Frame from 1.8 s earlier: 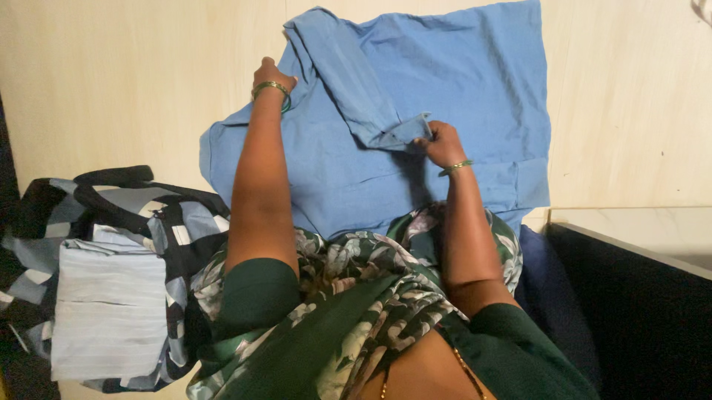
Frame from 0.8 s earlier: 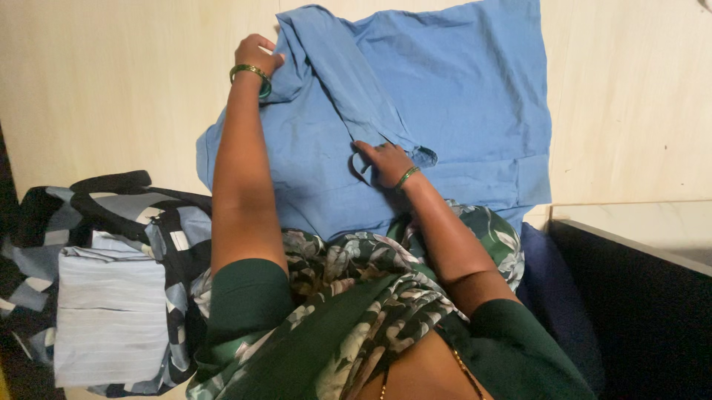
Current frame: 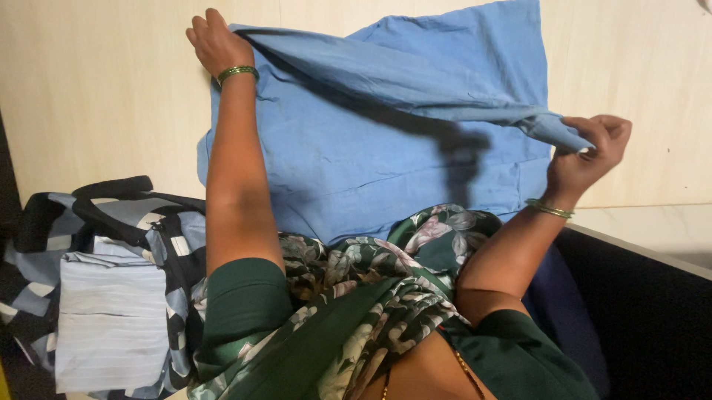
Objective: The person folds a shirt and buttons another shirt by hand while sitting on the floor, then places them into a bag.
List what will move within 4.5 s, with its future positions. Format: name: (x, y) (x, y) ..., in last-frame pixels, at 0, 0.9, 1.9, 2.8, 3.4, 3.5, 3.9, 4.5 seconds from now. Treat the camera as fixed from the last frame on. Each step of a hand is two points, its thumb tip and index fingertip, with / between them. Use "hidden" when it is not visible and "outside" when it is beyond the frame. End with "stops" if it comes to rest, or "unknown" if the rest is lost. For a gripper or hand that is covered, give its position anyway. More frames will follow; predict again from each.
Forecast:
left hand: (221, 36)/(223, 29) (303, 62)/(307, 56) (259, 67)/(261, 62) (245, 22)/(237, 0) (272, 73)/(262, 50) (273, 75)/(262, 50) (276, 95)/(267, 68) (263, 101)/(258, 78)
right hand: (569, 126)/(570, 122) (515, 122)/(526, 111) (535, 97)/(544, 81) (511, 88)/(526, 68) (507, 92)/(514, 82) (511, 92)/(522, 83) (534, 93)/(537, 97) (533, 112)/(560, 112)

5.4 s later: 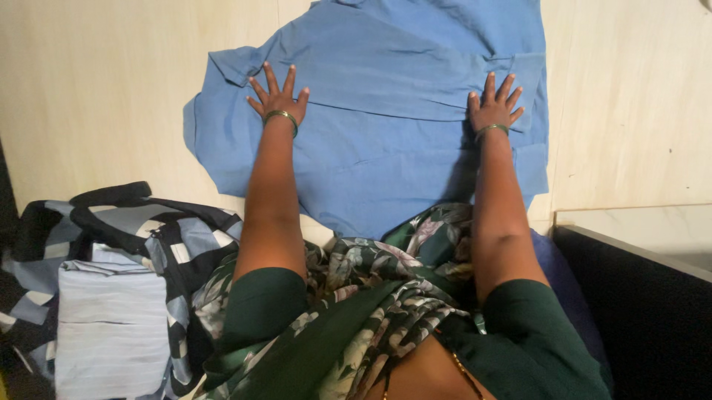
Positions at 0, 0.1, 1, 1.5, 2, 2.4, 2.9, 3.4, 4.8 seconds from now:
blue collared shirt: (378, 117) (380, 118) (379, 110) (374, 107) (372, 107) (372, 109) (371, 116) (369, 115) (369, 93)
left hand: (308, 87)/(292, 64) (305, 89)/(290, 66) (323, 143)/(313, 117) (305, 150)/(292, 127) (342, 171)/(333, 147) (334, 171)/(327, 146) (310, 188)/(286, 191) (307, 180)/(271, 184) (284, 145)/(281, 134)
right hand: (474, 94)/(493, 74) (476, 98)/(491, 78) (443, 119)/(453, 96) (498, 111)/(506, 101) (438, 116)/(450, 93) (469, 114)/(489, 91) (487, 184)/(522, 181) (497, 191)/(508, 191) (535, 116)/(543, 118)

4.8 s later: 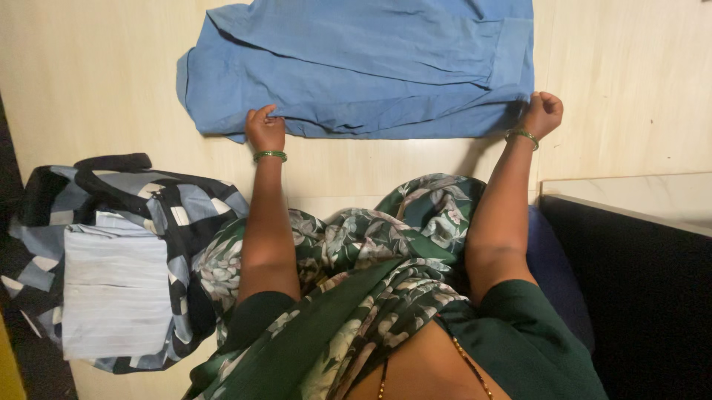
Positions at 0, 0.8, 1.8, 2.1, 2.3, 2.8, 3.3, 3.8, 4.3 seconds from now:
blue collared shirt: (367, 62) (369, 62) (370, 91) (367, 97) (363, 90) (364, 85) (366, 88) (371, 115) (369, 130)
left hand: (278, 118)/(274, 107) (278, 91)/(265, 92) (287, 149)/(278, 146) (279, 123)/(268, 113) (272, 73)/(257, 49) (276, 48)/(266, 32) (277, 53)/(274, 47) (267, 94)/(272, 91) (268, 117)/(275, 107)
right hand: (537, 88)/(546, 90) (510, 65)/(521, 58) (469, 126)/(484, 102) (492, 102)/(502, 98) (492, 50)/(503, 36) outside (492, 27)/(490, 16) (526, 79)/(531, 83) (524, 125)/(527, 121)

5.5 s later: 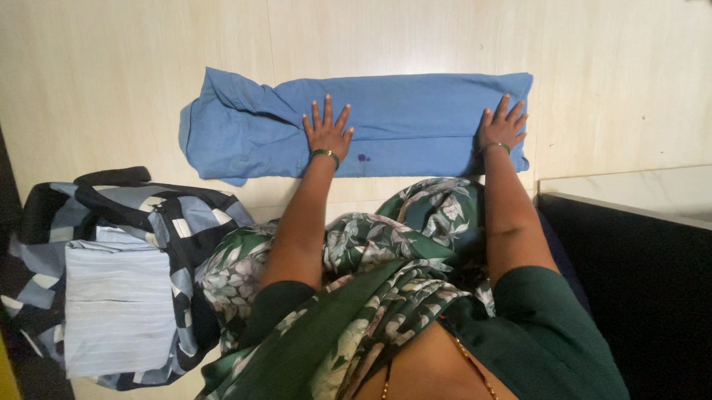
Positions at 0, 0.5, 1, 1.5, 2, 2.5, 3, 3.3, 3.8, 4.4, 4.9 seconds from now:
blue collared shirt: (358, 127) (356, 126) (356, 124) (359, 126) (359, 127) (356, 131) (355, 139) (348, 146) (325, 145) (320, 142) (321, 139)
left hand: (352, 129)/(347, 104) (336, 141)/(339, 129) (324, 138)/(329, 134) (364, 145)/(362, 120) (362, 146)/(361, 122) (356, 161)/(353, 135) (350, 194)/(341, 170) (363, 197)/(356, 172) (365, 198)/(361, 174) (366, 200)/(364, 176) (370, 199)/(367, 174)
right hand: (488, 110)/(509, 94) (517, 123)/(522, 118) (508, 138)/(509, 136) (450, 116)/(464, 93) (478, 116)/(504, 103) (489, 136)/(522, 136) (500, 142)/(513, 141) (482, 143)/(489, 143) (405, 152)/(413, 146) (405, 136)/(415, 113) (389, 134)/(397, 109)

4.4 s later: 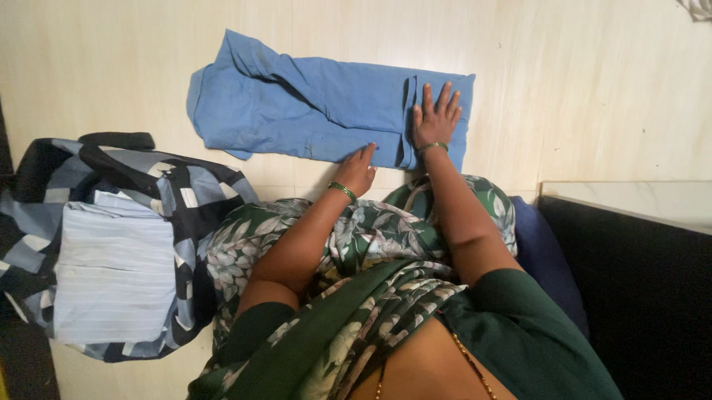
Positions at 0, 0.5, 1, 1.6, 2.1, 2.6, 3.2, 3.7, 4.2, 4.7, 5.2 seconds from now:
blue collared shirt: (333, 108) (333, 105) (333, 108) (339, 106) (340, 104) (321, 103) (322, 104) (324, 104) (326, 105) (363, 124) (342, 118)
left hand: (374, 169)/(374, 145) (379, 169)/(377, 143) (380, 169)/(379, 144) (387, 170)/(385, 143) (394, 166)/(388, 135) (371, 154)/(350, 136) (366, 156)/(350, 139) (377, 159)/(369, 129) (379, 161)/(372, 132) (398, 167)/(397, 142) (362, 129)/(364, 121)
right hand: (417, 108)/(429, 86) (401, 105)/(411, 81) (471, 118)/(487, 104) (453, 125)/(466, 122) (431, 121)/(451, 118) (373, 121)/(377, 113) (360, 119)/(361, 94) (412, 105)/(428, 90) (406, 125)/(426, 117) (434, 143)/(451, 136) (368, 125)/(395, 110)

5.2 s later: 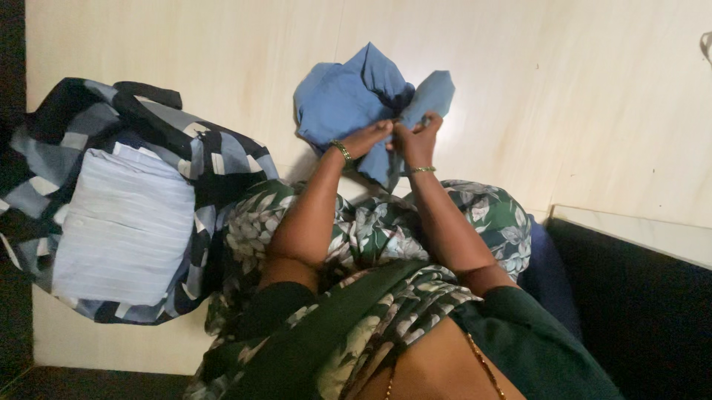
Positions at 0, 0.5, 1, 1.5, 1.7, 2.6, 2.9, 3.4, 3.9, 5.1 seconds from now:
blue collared shirt: (372, 113) (354, 102) (345, 106) (374, 125) (380, 126) (376, 113) (378, 104) (375, 108) (377, 106) (379, 149)
left hand: (390, 127)/(391, 120) (344, 104)/(319, 88) (328, 125)/(302, 112) (348, 121)/(324, 100) (350, 124)/(330, 111) (339, 102)/(327, 89) (350, 105)/(322, 81) (339, 106)/(323, 102) (376, 120)/(365, 93) (373, 162)/(364, 138)
right hand: (398, 124)/(426, 113) (346, 93)/(350, 78) (374, 83)/(391, 66) (415, 124)/(429, 116) (415, 120)/(429, 112) (424, 107)/(429, 108) (430, 96)/(430, 99) (423, 90)/(429, 89) (380, 114)/(386, 91) (379, 158)/(385, 136)

